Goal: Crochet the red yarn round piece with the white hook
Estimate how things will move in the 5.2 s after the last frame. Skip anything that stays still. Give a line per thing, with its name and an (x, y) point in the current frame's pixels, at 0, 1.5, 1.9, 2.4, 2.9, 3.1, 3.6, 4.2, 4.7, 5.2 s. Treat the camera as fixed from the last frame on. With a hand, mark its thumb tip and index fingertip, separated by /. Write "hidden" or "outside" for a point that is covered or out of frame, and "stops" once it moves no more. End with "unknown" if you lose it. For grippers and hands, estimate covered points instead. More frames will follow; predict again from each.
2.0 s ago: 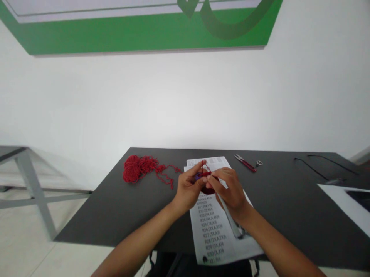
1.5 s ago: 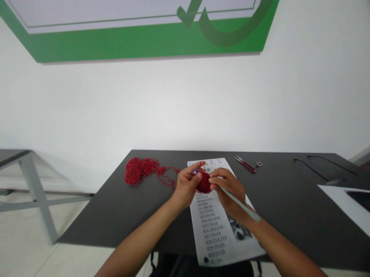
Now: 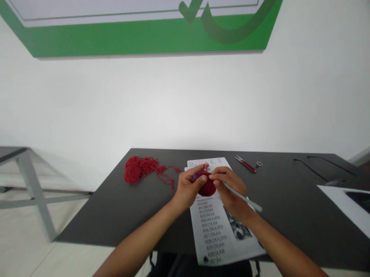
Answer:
red round crochet piece: (207, 185) (197, 184) (203, 186) (208, 183) (209, 184) (207, 181) (208, 180) (202, 180) (200, 175) (208, 182)
white crochet hook: (236, 193) (238, 187) (233, 179) (241, 176) (245, 184) (242, 194) (225, 204) (233, 195) (235, 180) (235, 181)
left hand: (207, 177)/(206, 166) (195, 175)/(200, 171) (201, 177)/(204, 170) (209, 178)/(208, 168) (210, 179)/(209, 170) (209, 178)/(211, 170) (210, 177)/(207, 164) (205, 174)/(202, 162) (202, 170)/(201, 163) (209, 179)/(210, 169)
right hand: (215, 181)/(208, 179) (220, 183)/(216, 183) (224, 172)/(221, 178) (220, 172)/(216, 173) (219, 177)/(215, 177) (215, 181)/(212, 180) (212, 183)/(205, 179) (211, 182)/(207, 181) (217, 172)/(213, 175) (214, 176)/(209, 176)

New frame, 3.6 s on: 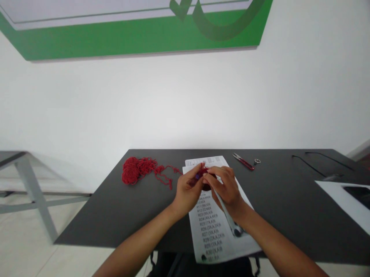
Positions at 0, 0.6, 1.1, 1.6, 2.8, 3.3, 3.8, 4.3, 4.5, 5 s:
red round crochet piece: (204, 178) (199, 179) (197, 174) (205, 180) (196, 183) (196, 184) (193, 183) (204, 182) stops
white crochet hook: (221, 202) (229, 193) (231, 178) (231, 179) (234, 187) (234, 182) (231, 181) (231, 173) (235, 170) (240, 175)
left hand: (206, 176)/(204, 163) (201, 172)/(199, 160) (198, 169)/(198, 162) (206, 178)/(206, 168) (196, 177)/(198, 164) (195, 178)/(198, 167) (190, 175)/(197, 169) (207, 179)/(204, 167) stops
right hand: (208, 182)/(201, 178) (207, 181)/(203, 179) (213, 170)/(209, 173) (210, 174)/(206, 174) (212, 182)/(210, 182) (217, 177)/(212, 179) (216, 177)/(213, 180) (216, 171)/(213, 169) (219, 169)/(215, 171) (218, 173)/(215, 174)

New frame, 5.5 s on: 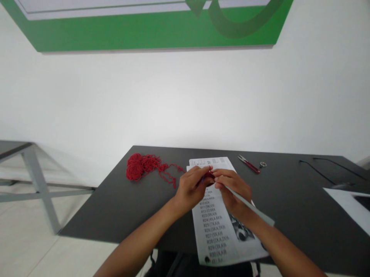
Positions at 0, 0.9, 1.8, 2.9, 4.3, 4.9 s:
red round crochet piece: (209, 179) (204, 175) (212, 183) (202, 184) (211, 184) (207, 179)
white crochet hook: (244, 201) (233, 193) (240, 194) (242, 189) (247, 181) (225, 202)
left hand: (212, 180)/(214, 167) (204, 169)/(203, 157) (211, 178)/(211, 166) (204, 175)/(206, 164) (214, 179)/(211, 166) (208, 176)/(210, 164)
right hand: (217, 184)/(212, 182) (212, 180)/(210, 180) (216, 177)/(211, 175) (221, 182)/(218, 182) (224, 176)/(219, 177) (211, 184)/(207, 180)

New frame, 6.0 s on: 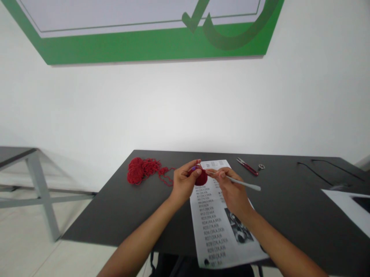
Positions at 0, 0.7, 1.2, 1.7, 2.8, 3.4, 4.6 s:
red round crochet piece: (201, 178) (210, 186) (208, 186) (203, 187) (211, 186) (211, 186) (207, 183)
white crochet hook: (235, 181) (231, 196) (237, 189) (239, 189) (240, 180) (248, 183) (231, 203)
left hand: (201, 169)/(200, 161) (210, 180)/(209, 167) (209, 178)/(208, 169) (204, 180)/(205, 167) (213, 183)/(210, 170) (212, 183)/(210, 170) (207, 182)/(212, 170)
right hand: (219, 172)/(216, 175) (213, 180)/(207, 177) (213, 181)/(213, 181) (219, 184)/(214, 184) (224, 175)/(219, 175) (222, 178)/(220, 180) (211, 185)/(207, 183)

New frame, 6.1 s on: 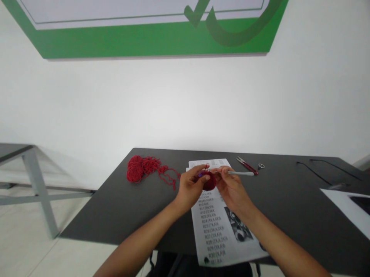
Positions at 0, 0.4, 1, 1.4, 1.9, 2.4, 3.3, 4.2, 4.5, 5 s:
red round crochet piece: (209, 181) (212, 185) (206, 185) (203, 184) (199, 185) (199, 185) (211, 186) stops
white crochet hook: (234, 173) (238, 195) (234, 190) (238, 187) (237, 185) (236, 183) (241, 173) (245, 179) (246, 180) (247, 190)
left hand: (208, 175)/(208, 166) (210, 182)/(211, 168) (210, 177)/(208, 169) (205, 175)/(205, 166) (198, 175)/(203, 170) (197, 174)/(203, 171) (215, 181)/(211, 173) stops
right hand: (223, 169)/(218, 172) (215, 178)/(211, 177) (211, 181)/(213, 181) (215, 179)/(214, 179) (220, 180)/(218, 181) (223, 176)/(218, 181) (223, 171)/(220, 173) (222, 173)/(220, 173) (222, 175)/(219, 176) (218, 182)/(216, 182)

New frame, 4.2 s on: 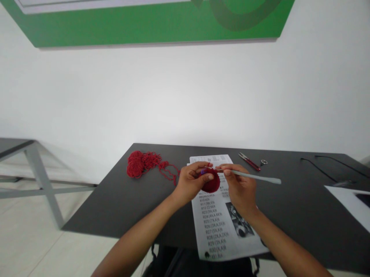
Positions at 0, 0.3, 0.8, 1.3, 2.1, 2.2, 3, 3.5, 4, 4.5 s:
red round crochet piece: (212, 182) (212, 182) (212, 183) (209, 181) (207, 180) (206, 177) (204, 173) (210, 179) (204, 179) (203, 180)
white crochet hook: (248, 175) (249, 177) (250, 187) (226, 198) (233, 193) (232, 190) (237, 175) (233, 189) (233, 192) (232, 187)
left hand: (215, 177)/(211, 167) (216, 177)/(212, 168) (216, 177)/(212, 169) (211, 177)/(214, 166) (212, 170)/(210, 163) (209, 169)/(207, 160) (204, 167)/(204, 158) (209, 174)/(211, 163) (209, 170)/(210, 166) (208, 174)/(206, 161)
right hand: (224, 169)/(221, 169) (224, 171)/(221, 172) (219, 178)/(218, 178) (210, 179)/(208, 176) (213, 179)/(209, 174) (212, 178)/(209, 174) (221, 167)/(213, 170) (213, 173)/(208, 173) (212, 179)/(208, 176) (212, 178)/(212, 180)

